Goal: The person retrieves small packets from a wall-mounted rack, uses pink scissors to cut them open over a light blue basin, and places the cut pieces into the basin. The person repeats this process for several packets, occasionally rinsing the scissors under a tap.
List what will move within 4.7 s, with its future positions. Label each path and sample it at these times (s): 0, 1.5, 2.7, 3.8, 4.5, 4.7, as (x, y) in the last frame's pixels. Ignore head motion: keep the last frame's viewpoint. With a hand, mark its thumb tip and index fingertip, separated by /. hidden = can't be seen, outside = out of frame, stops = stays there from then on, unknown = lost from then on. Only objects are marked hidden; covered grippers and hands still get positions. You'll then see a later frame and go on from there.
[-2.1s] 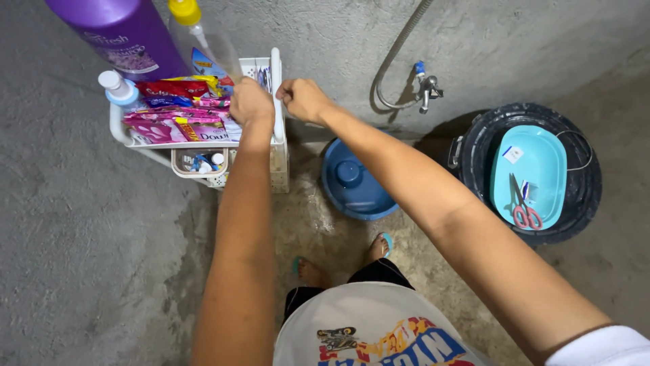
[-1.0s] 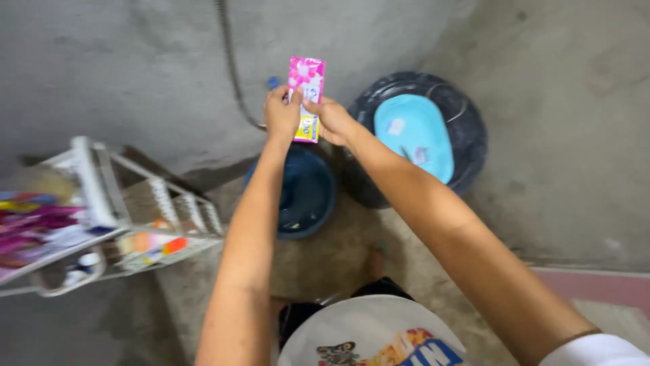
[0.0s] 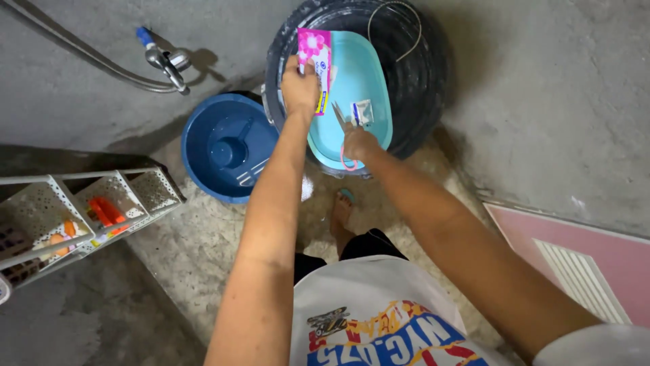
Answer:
pink, white and yellow sachet: (317, 69) (307, 40) (324, 48) (330, 61) (326, 64) (331, 68)
pink-handled scissors: (346, 134) (385, 90) (438, 90) (409, 98) (413, 107) (407, 103)
left hand: (308, 62)/(306, 63) (297, 22)/(294, 17) (321, 36)/(312, 23) (330, 55)/(327, 39) (327, 55)/(304, 38) (332, 58)/(309, 43)
right hand: (348, 148)/(349, 123) (348, 80)/(354, 62) (386, 76)/(378, 77) (379, 76)/(372, 81) (383, 86)/(380, 89) (377, 85)/(372, 86)

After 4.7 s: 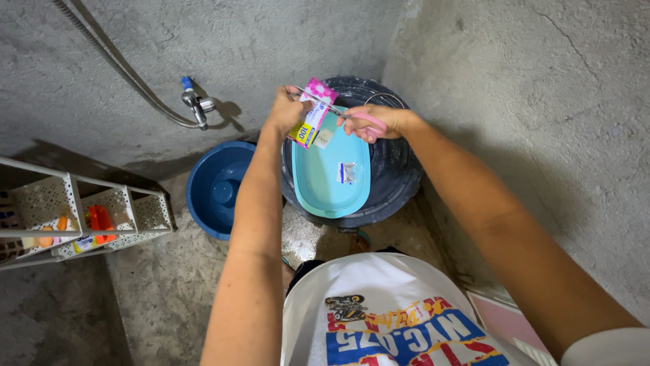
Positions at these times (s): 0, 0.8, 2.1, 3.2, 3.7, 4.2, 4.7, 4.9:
pink, white and yellow sachet: (313, 114) (316, 121) (315, 110) (309, 122) (310, 114) (316, 104) (316, 96) (317, 96)
pink-handled scissors: (343, 115) (341, 117) (337, 93) (326, 97) (325, 96) (331, 86) (333, 80) (334, 81)
left hand: (314, 105)/(299, 93) (324, 112)/(301, 100) (319, 111)/(316, 110) (314, 108)/(312, 107) (315, 101)/(312, 101) (319, 111)/(316, 107) stops
right hand: (343, 123)/(340, 126) (340, 126)/(340, 128) (326, 107)/(330, 107) (316, 112)/(319, 106) (310, 109)/(317, 105) (313, 98)/(317, 95) stops

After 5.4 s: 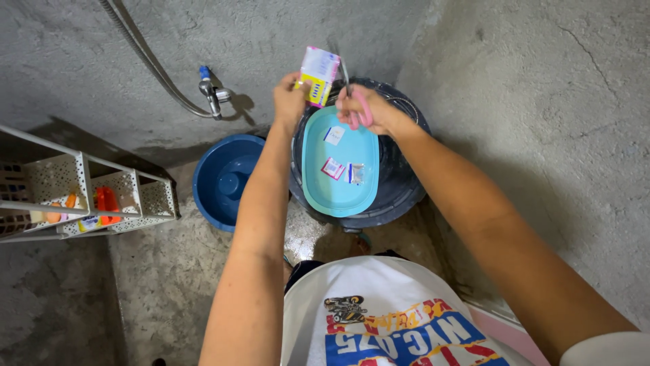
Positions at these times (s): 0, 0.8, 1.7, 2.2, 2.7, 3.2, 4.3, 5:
pink, white and yellow sachet: (317, 77) (306, 72) (308, 81) (308, 82) (313, 90) (323, 96) stops
left hand: (313, 79)/(309, 73) (297, 74)/(298, 69) (306, 79)/(302, 71) (303, 78)/(291, 63) (311, 80)/(295, 69) (325, 90)/(305, 80) (319, 91)/(323, 65) (314, 103)/(328, 67)
right hand: (333, 104)/(337, 98) (338, 116)/(341, 111) (336, 114)/(340, 117) (339, 115)/(342, 115) (341, 113)/(341, 114) (338, 110)/(340, 117) (352, 106)/(342, 117) (359, 96)/(343, 114)

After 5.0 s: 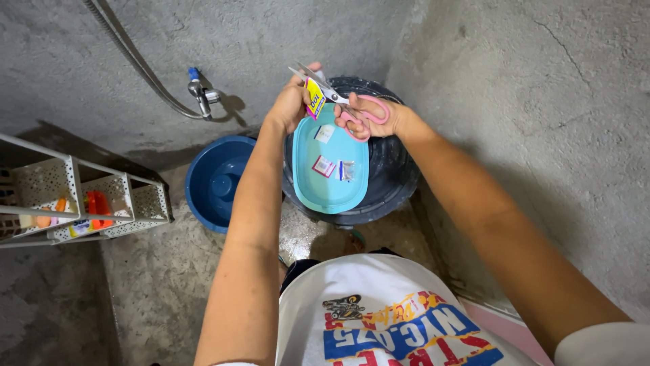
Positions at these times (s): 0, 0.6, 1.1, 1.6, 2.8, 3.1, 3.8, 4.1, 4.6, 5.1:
pink, white and yellow sachet: (315, 100) (322, 102) (322, 106) (320, 109) (312, 112) (300, 117) (309, 128) stops
pink-handled scissors: (340, 102) (342, 105) (342, 109) (340, 111) (344, 106) (360, 138) (351, 168) (347, 159) (342, 141) (342, 154)
left hand: (307, 104)/(320, 67) (317, 84)/(319, 90) (318, 89)/(321, 93) (317, 93)/(319, 97) (310, 100)/(309, 100) (299, 105)/(297, 106) (307, 116)/(306, 115) (312, 117)/(310, 115) stops
right hand: (352, 96)/(336, 114) (345, 99)/(334, 117) (346, 100)/(336, 120) (342, 99)/(330, 122) (345, 100)/(340, 121) (355, 149)/(364, 147) (346, 168)/(350, 154) (341, 156)/(341, 158) (334, 138)/(336, 144) (337, 159)/(339, 153)

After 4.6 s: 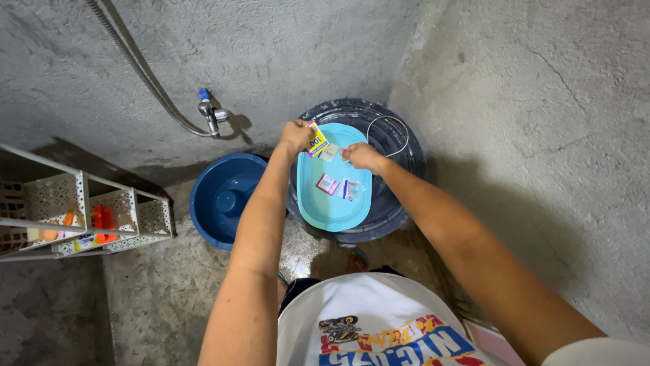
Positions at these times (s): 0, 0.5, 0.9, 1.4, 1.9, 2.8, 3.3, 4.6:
pink, white and yellow sachet: (316, 140) (317, 142) (315, 139) (324, 144) (326, 164) (327, 214) (326, 207) (328, 189)
pink-handled scissors: (347, 156) (347, 168) (349, 172) (343, 188) stops
pink floral sachet piece: (327, 184) (327, 184) (327, 184) (327, 184) (327, 184) (327, 184) (323, 181) (333, 165)
left hand: (318, 131)/(316, 128) (320, 133)/(319, 130) (315, 131)/(314, 128) (321, 140)/(323, 133) (327, 161)/(318, 155) (321, 215)/(314, 207) (320, 206)/(314, 201) (328, 195)/(319, 192)
right hand: (339, 152)/(341, 157) (342, 172)/(344, 166) (346, 178)/(348, 172) (342, 151)/(336, 141) (337, 169)/(333, 156) (339, 190)/(337, 183) (331, 191)/(330, 188) (346, 177)/(349, 169)

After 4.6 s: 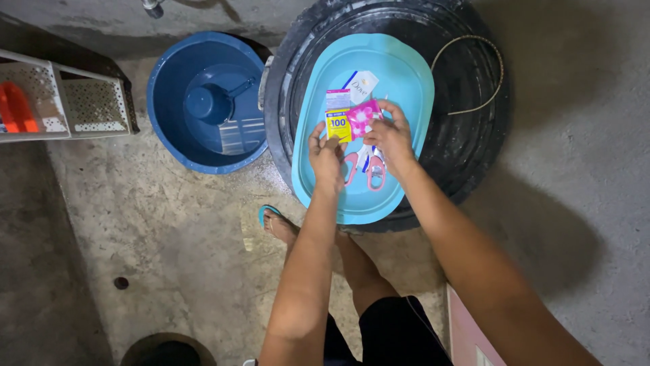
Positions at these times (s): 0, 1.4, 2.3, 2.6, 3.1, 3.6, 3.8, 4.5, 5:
pink, white and yellow sachet: (338, 126) (207, 88) (194, 59) (201, 70) (187, 48) (187, 35) (171, 32) (195, 39) (179, 44)
pink floral sachet piece: (364, 118) hidden hidden (248, 102) stops
left hand: (337, 137)/(325, 126) (209, 92)/(193, 91) (190, 46)/(193, 47) (178, 43)/(190, 48) (198, 43)/(198, 37) (190, 39)/(198, 34) (163, 13)/(180, 25) (159, 34)/(178, 45) (161, 21)/(169, 21)
right hand: (371, 119)/(378, 105) (209, 51)/(210, 8) outside (192, 41)/(199, 30) (203, 54)/(200, 48) (197, 51)/(194, 44) (195, 54)/(192, 47) (189, 22)/(192, 20) (184, 18)/(172, 43)

